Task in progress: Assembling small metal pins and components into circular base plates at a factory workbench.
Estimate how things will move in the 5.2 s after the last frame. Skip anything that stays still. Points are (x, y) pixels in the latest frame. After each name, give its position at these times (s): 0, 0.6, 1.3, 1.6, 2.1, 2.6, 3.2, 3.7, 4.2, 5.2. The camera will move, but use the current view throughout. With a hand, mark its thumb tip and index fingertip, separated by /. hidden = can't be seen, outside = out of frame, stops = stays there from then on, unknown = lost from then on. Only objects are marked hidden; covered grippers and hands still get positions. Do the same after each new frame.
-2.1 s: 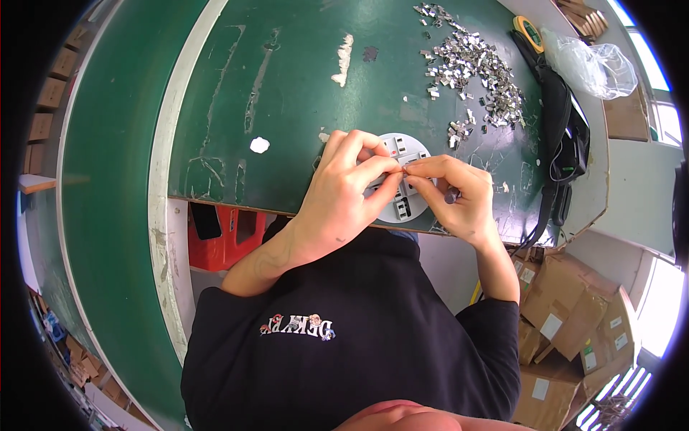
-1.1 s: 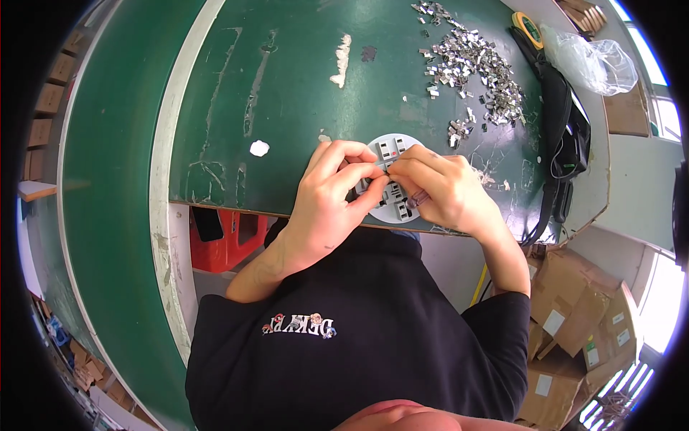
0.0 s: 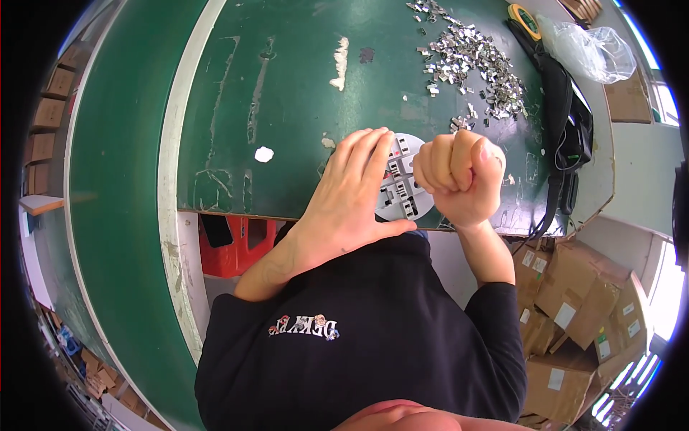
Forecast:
round gray plastic base plate: (394, 178) (397, 179) (394, 179) (392, 178) (392, 176) (264, 103) (99, 107) stops
small screwdriver with purple handle: hidden (504, 167) (472, 167) (489, 166) (470, 182) (523, 193) (518, 187) (474, 197) (491, 187) (493, 185)
left hand: (406, 219)/(395, 132) (403, 217)/(392, 134) (401, 216)/(394, 134) (399, 217)/(395, 134) (396, 218)/(395, 135) (288, 142)/(237, 81) (222, 39)/(187, 29) outside outside outside
right hand: (476, 135)/(463, 185) (479, 139)/(465, 179) (442, 144)/(431, 169) (448, 145)/(447, 175) (428, 161)/(437, 195) (505, 172)/(489, 202) (496, 164)/(490, 199) (493, 160)/(491, 183) (528, 176)/(514, 191) (532, 160)/(521, 176)

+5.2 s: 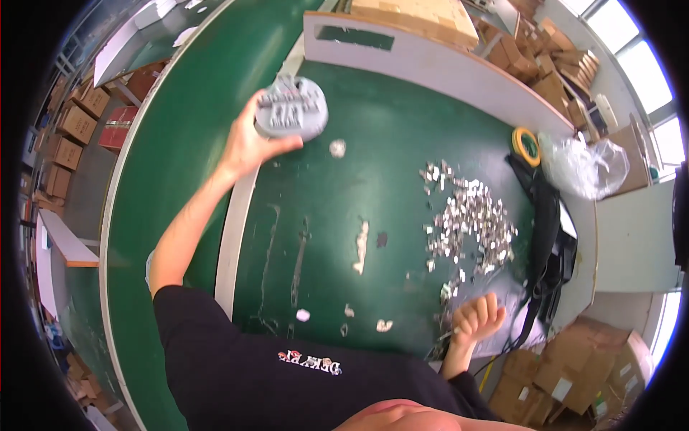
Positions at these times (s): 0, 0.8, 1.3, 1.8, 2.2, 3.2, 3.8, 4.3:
round gray plastic base plate: (292, 106) (397, 344) (400, 329) (384, 344) (387, 344) (396, 354) stops
round gray plastic base plate: (294, 121) (323, 255) stops
small screwdriver with purple handle: (468, 326) (457, 258) (448, 274) (439, 290) (443, 287) (447, 319) (436, 333) (427, 326)
small metal clip: hidden hidden hidden hidden (425, 281) (417, 315) (403, 331) (397, 327)
left hand: (290, 144)/(263, 97) (364, 344)/(381, 289) (387, 336)/(391, 281) (371, 347)/(385, 300) (379, 349)/(388, 304) (380, 333)/(397, 313) (386, 338)/(393, 333) (388, 335)/(396, 331)
right hand: (502, 306)/(493, 317) (445, 260)/(443, 250) (449, 279)/(445, 264) (437, 288)/(430, 280) (437, 287)/(431, 282) (426, 320)/(423, 318) (413, 333)/(410, 333) (408, 331)/(407, 328)

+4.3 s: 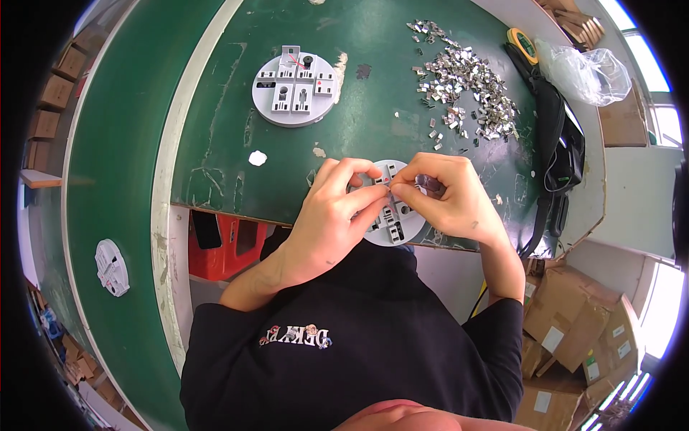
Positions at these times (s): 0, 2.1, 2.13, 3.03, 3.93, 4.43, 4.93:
small screwdriver with purple handle: (430, 185) (476, 174) (477, 174) (519, 157) (453, 146) (463, 149) (465, 163)
small metal clip: hidden hidden hidden hidden (432, 133) (432, 138) (425, 168)
left hand: (376, 202)/(387, 193) (392, 245)/(388, 162) (393, 245)/(389, 162) (386, 245)/(383, 164) (388, 241)/(383, 161) (388, 240)/(384, 162) (386, 228)/(395, 179)
right hand: (403, 192)/(401, 188) (442, 152)/(448, 201) (441, 151)/(447, 201) (487, 141)/(481, 166) (443, 148)/(437, 136) (443, 152)/(440, 142) (436, 176)/(429, 169)

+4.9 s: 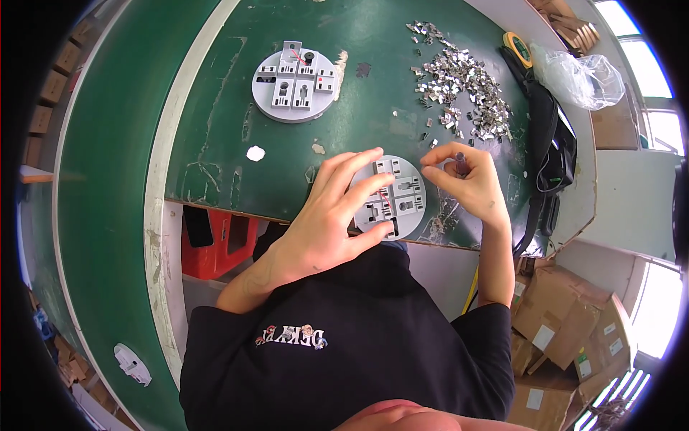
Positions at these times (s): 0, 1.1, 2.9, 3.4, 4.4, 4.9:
small screwdriver with purple handle: (461, 163) (451, 192) (435, 220) (424, 218) (406, 218) (485, 184)
small metal clip: (421, 167) (401, 194) (393, 197) (386, 196) (380, 195) hidden
left hand: (382, 226)/(393, 177) (392, 204)/(399, 186) (377, 202)/(381, 196) (371, 202)/(375, 195) (368, 202)/(373, 193) (390, 235)/(390, 162)
right hand: (431, 174)/(425, 168) (406, 202)/(405, 197) (404, 206)/(407, 201) (404, 200)/(401, 195) (401, 203)/(398, 199) (447, 162)/(448, 206)

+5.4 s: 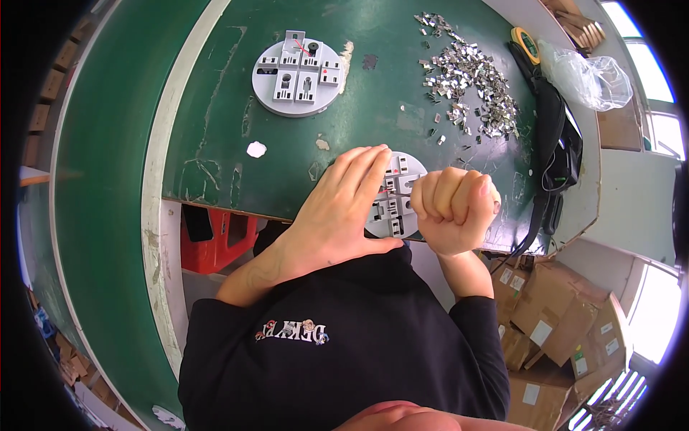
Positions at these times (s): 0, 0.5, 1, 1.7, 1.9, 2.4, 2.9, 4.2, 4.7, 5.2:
round gray plastic base plate: (394, 200) (392, 199) (185, 130) (101, 163) stops
round gray plastic base plate: (296, 77) (296, 77) (296, 77) (311, 84) (361, 139) (391, 195) (384, 192) stops
small screwdriver with purple handle: (494, 206) (494, 205) (453, 142) (478, 163) (461, 177) (447, 184) (447, 194) (434, 174) (434, 172) (434, 181)
small metal clip: hidden hidden hidden (431, 147) (417, 161) (409, 168) (397, 176) (384, 169) stops
right hand: (475, 175)/(460, 223) (458, 179)/(450, 217) (442, 140)/(435, 129) (441, 159)/(435, 150) (431, 166)/(424, 159) (421, 177)/(416, 168) (413, 186)/(409, 181) (396, 174)/(390, 170) (396, 175)/(392, 170) (400, 181)/(395, 176)

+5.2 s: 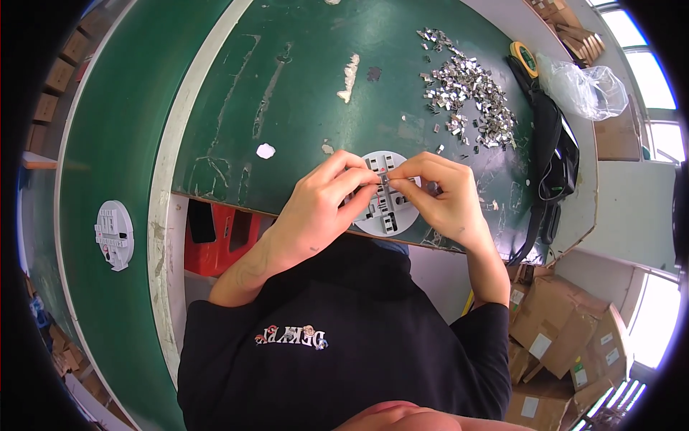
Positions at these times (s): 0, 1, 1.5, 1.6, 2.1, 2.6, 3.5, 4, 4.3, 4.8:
small screwdriver with purple handle: (432, 187) (402, 210) (402, 217) (400, 218) (478, 170) (463, 160) (463, 157) (452, 188) (445, 200) (433, 232)
small metal clip: hidden hidden hidden hidden hidden hidden (441, 149) (405, 173) (395, 184) (392, 190)
left hand: (366, 192)/(373, 185) (366, 194)/(370, 188) (364, 196)/(369, 190) (363, 195)/(368, 191) (388, 231)/(380, 155) (387, 235)/(376, 153) (383, 233)/(371, 152) (369, 213)/(375, 180) (375, 197)/(381, 188) (377, 194)/(380, 189)
right hand: (400, 188)/(395, 182) (402, 203)/(386, 186) (400, 206)/(386, 190) (400, 208)/(385, 192) (437, 156)/(441, 195) (423, 137)/(431, 187) (453, 156)/(447, 149) (418, 181)/(411, 172) (407, 195)/(402, 185) (411, 197)/(404, 194)

